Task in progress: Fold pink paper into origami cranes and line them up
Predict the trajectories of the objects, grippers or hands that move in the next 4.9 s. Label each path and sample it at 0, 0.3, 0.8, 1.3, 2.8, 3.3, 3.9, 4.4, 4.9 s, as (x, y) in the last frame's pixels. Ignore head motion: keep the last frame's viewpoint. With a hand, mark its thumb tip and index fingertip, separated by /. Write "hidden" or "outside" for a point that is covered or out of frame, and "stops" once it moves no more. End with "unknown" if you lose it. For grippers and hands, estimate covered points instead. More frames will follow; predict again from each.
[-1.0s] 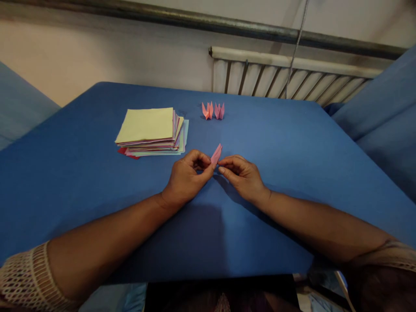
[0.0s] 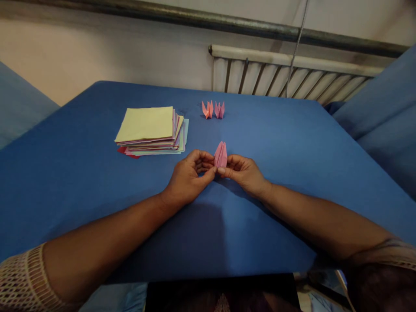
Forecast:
pink origami crane: (221, 156) (220, 155) (222, 156) (220, 158) (217, 167) (220, 169) (218, 168) (218, 173) (219, 176)
left hand: (220, 170)/(214, 161) (221, 167)/(211, 160) (219, 170)/(213, 161) (223, 167)/(213, 168) (226, 168)/(223, 172) (228, 169)/(226, 174) (226, 172)/(222, 175) (223, 175)/(222, 179) (228, 179)/(224, 177)
right hand: (217, 171)/(218, 167) (219, 165)/(219, 168) (216, 168)/(217, 168) (217, 169)/(219, 170) (224, 165)/(223, 163) (227, 161)/(229, 164) (223, 164)/(225, 163) (227, 171)/(226, 171) (226, 171)/(227, 171)

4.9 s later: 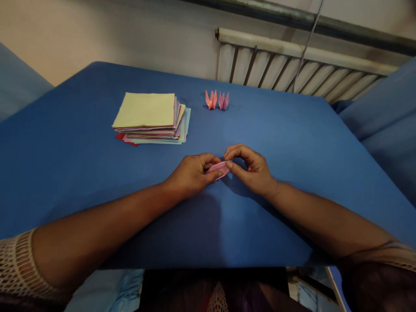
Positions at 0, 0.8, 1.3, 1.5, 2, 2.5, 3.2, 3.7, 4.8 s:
pink origami crane: (219, 169) (214, 164) (221, 173) (219, 168) (216, 149) (218, 151) (212, 157) (216, 164) (215, 164)
left hand: (228, 172)/(224, 170) (215, 168)/(218, 165) (228, 180)/(217, 183) (229, 173)/(222, 173) (223, 157)/(219, 157) (223, 159)/(216, 160) (221, 154)/(219, 156) (226, 159)/(226, 164) (230, 164)/(226, 167)
right hand: (227, 163)/(228, 164) (225, 171)/(221, 169) (224, 166)/(224, 168) (224, 161)/(226, 153) (215, 161)/(222, 167) (218, 161)/(223, 167) (215, 167)/(223, 176) (223, 157)/(223, 159) (227, 165)/(223, 164)

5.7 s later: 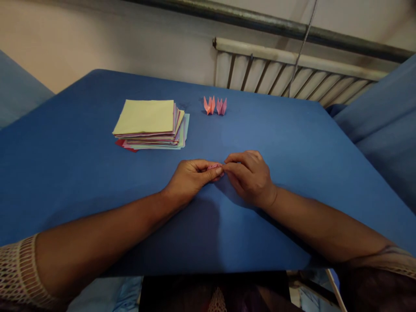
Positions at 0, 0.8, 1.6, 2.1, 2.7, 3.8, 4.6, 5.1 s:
left hand: (228, 171)/(225, 168) (225, 168)/(222, 167) (225, 170)/(221, 173) (226, 170)/(222, 172) (226, 167)/(222, 166) (219, 162)/(218, 163) stops
right hand: (227, 170)/(224, 171) (224, 170)/(220, 167) (223, 169)/(221, 169) (225, 170)/(220, 168) (224, 170)/(221, 170) (221, 169)/(221, 168) (216, 172)/(218, 171) (219, 170)/(219, 171)

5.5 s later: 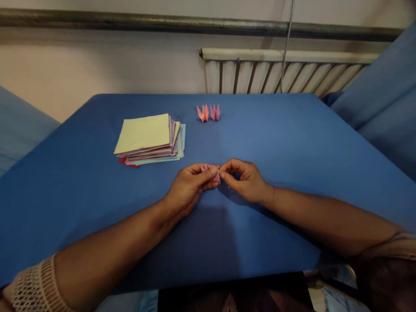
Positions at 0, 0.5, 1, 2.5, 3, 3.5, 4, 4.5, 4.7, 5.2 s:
pink origami crane: (212, 173) (211, 174) (212, 174) (216, 162) (217, 166) (219, 160) (216, 175) (218, 180) (215, 171) (216, 175)
left hand: (220, 169)/(217, 174) (221, 170)/(216, 174) (222, 169)/(215, 174) (212, 162)/(208, 164) (215, 169)/(209, 169) (211, 165)/(208, 167) (214, 167)/(216, 163) (220, 180)/(214, 179) (218, 172)/(210, 171) (217, 175)/(213, 176)
right hand: (220, 174)/(220, 178) (218, 178)/(221, 180) (217, 178)/(221, 179) (223, 159)/(226, 161) (222, 168)/(220, 164) (227, 160)/(229, 158) (224, 170)/(223, 171) (221, 173)/(222, 170) (220, 173)/(222, 163) (221, 174)/(222, 173)

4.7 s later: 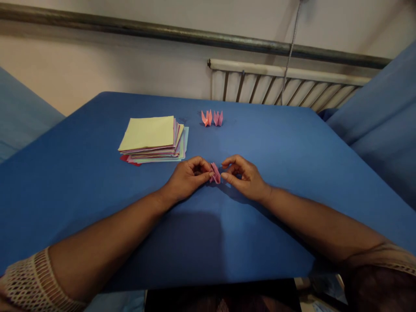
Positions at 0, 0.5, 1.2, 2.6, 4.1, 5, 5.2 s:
pink origami crane: (215, 174) (216, 178) (217, 180) (215, 178) (215, 177) (214, 181) (213, 184)
left hand: (218, 175)/(211, 174) (217, 178)/(213, 179) (217, 180)/(217, 181) (213, 182)/(213, 185) (210, 179)/(212, 181) (214, 174)/(218, 171) (215, 173)/(213, 176)
right hand: (220, 176)/(222, 167) (221, 177)/(221, 177) (219, 181)/(221, 177) (226, 182)/(221, 183) (225, 181)/(223, 179) (221, 179)/(222, 182) (220, 181)/(219, 183)

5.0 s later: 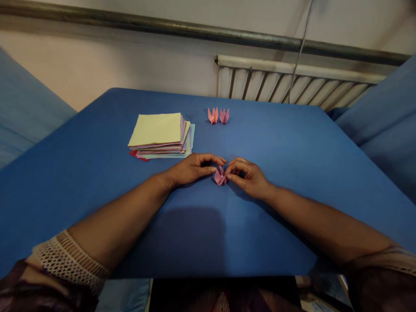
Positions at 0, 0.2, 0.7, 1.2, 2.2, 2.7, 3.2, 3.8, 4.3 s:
pink origami crane: (220, 177) (218, 180) (219, 180) (219, 183) (217, 186) (217, 179) (221, 175) stops
left hand: (219, 170)/(223, 168) (220, 170)/(218, 173) (222, 170)/(218, 172) (220, 171)/(217, 176) (219, 174)/(216, 180) (218, 169)/(223, 166) (220, 175)/(219, 174) stops
right hand: (226, 175)/(227, 179) (226, 178)/(224, 179) (226, 183)/(222, 179) (230, 179)/(224, 181) (223, 184)/(219, 185) (225, 180)/(223, 181) (227, 174)/(231, 176) (225, 169)/(224, 170) (226, 164)/(224, 170)

